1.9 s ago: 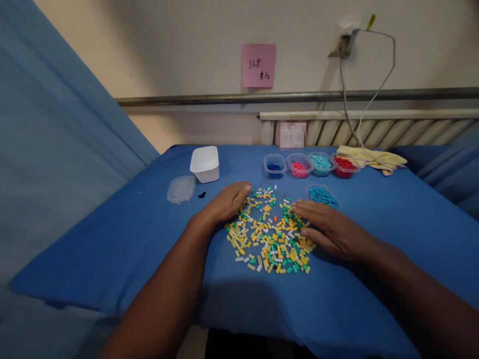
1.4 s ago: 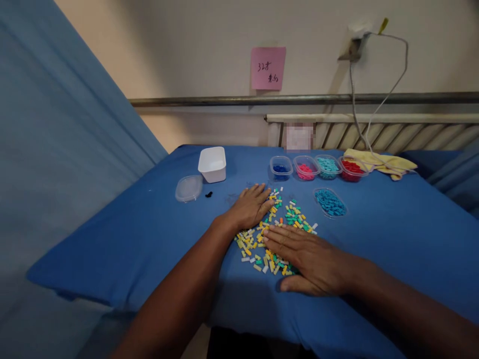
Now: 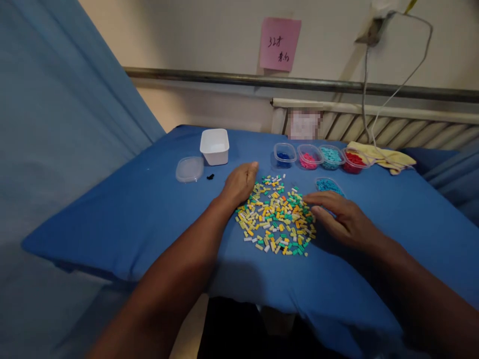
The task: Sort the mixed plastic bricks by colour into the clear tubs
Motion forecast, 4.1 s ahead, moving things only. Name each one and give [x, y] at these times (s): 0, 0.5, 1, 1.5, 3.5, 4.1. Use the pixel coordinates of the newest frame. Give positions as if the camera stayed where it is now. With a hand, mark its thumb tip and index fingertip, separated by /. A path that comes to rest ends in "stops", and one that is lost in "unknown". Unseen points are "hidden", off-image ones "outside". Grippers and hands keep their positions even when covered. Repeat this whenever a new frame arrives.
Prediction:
shallow clear tub of teal-blue bricks: [329, 187] [329, 187] [329, 187] [328, 188] [386, 191] [386, 191]
shallow clear plastic tub: [189, 169] [189, 169] [189, 169] [189, 169] [187, 140] [296, 219]
left hand: [257, 165]/[259, 168] [250, 159]/[256, 167] [252, 159]/[256, 168] [252, 159]/[256, 167] [205, 153]/[194, 140] [296, 240]/[305, 224]
right hand: [309, 214]/[295, 203] [290, 222]/[288, 224] [335, 185]/[331, 183] [322, 196]/[340, 180] [338, 194]/[339, 184] [309, 239]/[303, 225]

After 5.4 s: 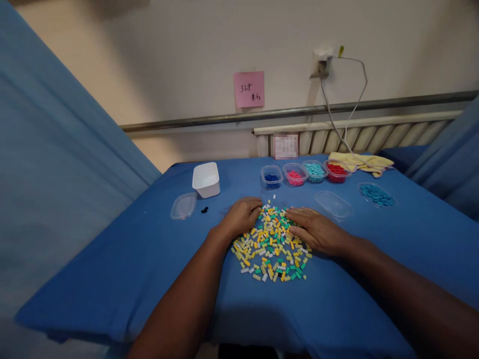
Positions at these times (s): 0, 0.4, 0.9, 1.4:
pile of mixed plastic bricks: [271, 246] [274, 245] [269, 245] [277, 236]
left hand: [261, 209]/[266, 206] [261, 209]/[262, 201] [254, 202]/[257, 198] [258, 237]/[254, 218]
right hand: [290, 230]/[281, 215] [278, 216]/[276, 201] [283, 243]/[274, 220] [266, 319]/[254, 258]

